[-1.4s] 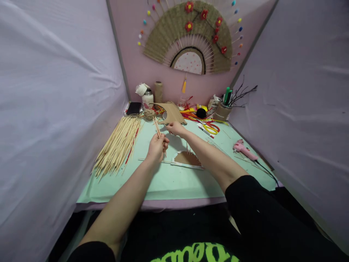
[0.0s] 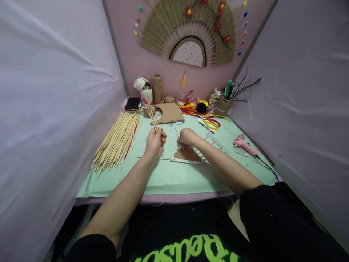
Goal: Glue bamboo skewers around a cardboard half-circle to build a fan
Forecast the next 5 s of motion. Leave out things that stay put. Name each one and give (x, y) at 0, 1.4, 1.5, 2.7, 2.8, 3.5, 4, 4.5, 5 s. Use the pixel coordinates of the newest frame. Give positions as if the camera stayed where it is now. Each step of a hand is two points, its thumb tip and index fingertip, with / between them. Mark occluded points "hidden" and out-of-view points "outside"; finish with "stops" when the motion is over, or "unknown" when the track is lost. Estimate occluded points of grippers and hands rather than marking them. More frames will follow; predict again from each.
small bunch of bamboo skewers: (156, 130) (158, 131) (158, 130) (176, 139) (176, 139) (176, 140) (177, 139) (170, 132) (173, 137)
left hand: (162, 127)/(161, 130) (164, 128)/(162, 130) (163, 128)/(163, 130) (175, 144)/(176, 146) (175, 144)/(176, 146) (175, 145)/(176, 147) (176, 144)/(176, 147) (173, 133)/(175, 138) (179, 134)/(180, 139)
right hand: (180, 141)/(182, 141) (184, 146)/(181, 149) (184, 146)/(182, 149) (185, 146)/(181, 147) (185, 146)/(182, 148) (189, 144)/(184, 147) (185, 146)/(181, 147) (186, 139)/(181, 138) (173, 132)/(175, 136)

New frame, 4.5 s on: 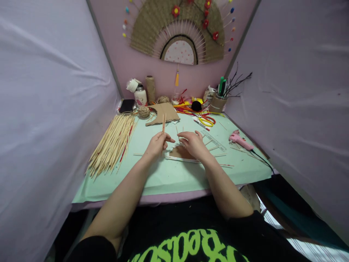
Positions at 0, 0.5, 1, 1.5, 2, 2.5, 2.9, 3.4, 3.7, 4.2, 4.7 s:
small bunch of bamboo skewers: (164, 132) (166, 137) (150, 131) (152, 131) (151, 131) (150, 131) (151, 131) (158, 135) stops
bamboo skewer: hidden hidden (167, 129) (168, 136) (166, 138) stops
left hand: (167, 133)/(169, 138) (172, 134)/(174, 139) (153, 129)/(156, 130) (154, 129)/(158, 131) (153, 129)/(157, 130) (153, 130)/(157, 130) (153, 130)/(157, 131) (163, 133)/(162, 137) (164, 134)/(163, 137) (162, 132)/(166, 134) (160, 132)/(163, 135)
right hand: (181, 138)/(176, 137) (166, 132)/(168, 135) (172, 128)/(170, 130) (173, 136)/(172, 134) (173, 135)/(175, 133) (176, 140)/(175, 140) (177, 140)/(175, 139) (178, 132)/(181, 134) (188, 133)/(189, 137) (167, 140)/(166, 144) (170, 135)/(171, 139)

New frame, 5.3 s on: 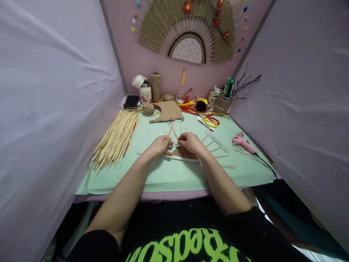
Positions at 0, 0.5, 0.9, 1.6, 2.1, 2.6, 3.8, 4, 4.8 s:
small bunch of bamboo skewers: (168, 137) (158, 126) (149, 121) (124, 173) (125, 171) (126, 170) (127, 170) (133, 166) (156, 161)
bamboo skewer with red marks: (172, 143) (169, 143) (160, 153) (156, 153) (156, 155) (156, 155) (156, 154) (152, 154) (152, 154)
left hand: (174, 139)/(173, 142) (162, 129)/(162, 137) (153, 120)/(155, 129) (130, 169)/(137, 175) (132, 169)/(139, 174) (133, 168)/(139, 174) (133, 167)/(139, 173) (138, 162)/(144, 166) (160, 157)/(165, 153)
right hand: (179, 142)/(177, 143) (175, 146)/(172, 148) (168, 153)/(166, 155) (175, 156)/(174, 159) (175, 155)/(176, 158) (175, 155)/(175, 158) (177, 151)/(178, 156) (181, 147)/(181, 152) (167, 168)/(168, 173)

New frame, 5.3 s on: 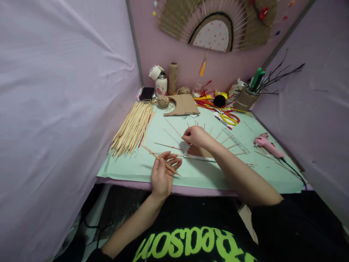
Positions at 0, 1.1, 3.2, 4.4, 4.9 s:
small bunch of bamboo skewers: (161, 161) (161, 160) (175, 160) hidden hidden
bamboo skewer: (177, 132) (173, 140) stops
bamboo skewer: hidden hidden (183, 153) (178, 136) (177, 136)
left hand: (163, 155)/(168, 152) (163, 156)/(169, 153) (178, 157)/(181, 149) (173, 163)/(177, 154) (173, 162)/(177, 154)

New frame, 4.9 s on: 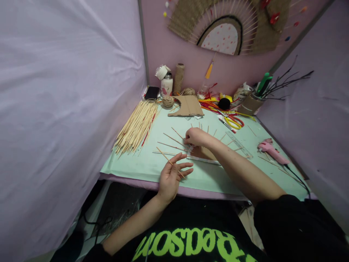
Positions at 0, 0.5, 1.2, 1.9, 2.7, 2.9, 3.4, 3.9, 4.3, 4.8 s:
bamboo skewer: (171, 162) (173, 163) (194, 129) (187, 134) stops
left hand: (177, 162)/(181, 155) (179, 163)/(185, 155) (187, 165)/(189, 154) (185, 167)/(192, 162) (185, 167)/(193, 163) stops
right hand: (186, 142)/(188, 144) (190, 151)/(189, 153) (195, 142)/(196, 146) (190, 139)/(191, 142) (190, 140)/(191, 142) (190, 140)/(191, 142) (189, 140)/(191, 142) (199, 130)/(200, 131) (199, 136)/(200, 138) (195, 138)/(198, 139)

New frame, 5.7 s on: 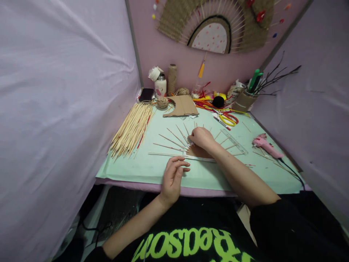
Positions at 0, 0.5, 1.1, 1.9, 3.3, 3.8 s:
right hand: (191, 137)/(193, 138) (192, 137)/(193, 138) (202, 130)/(203, 132) (198, 135)/(199, 134) (197, 136)/(198, 136) (214, 122)/(216, 127)

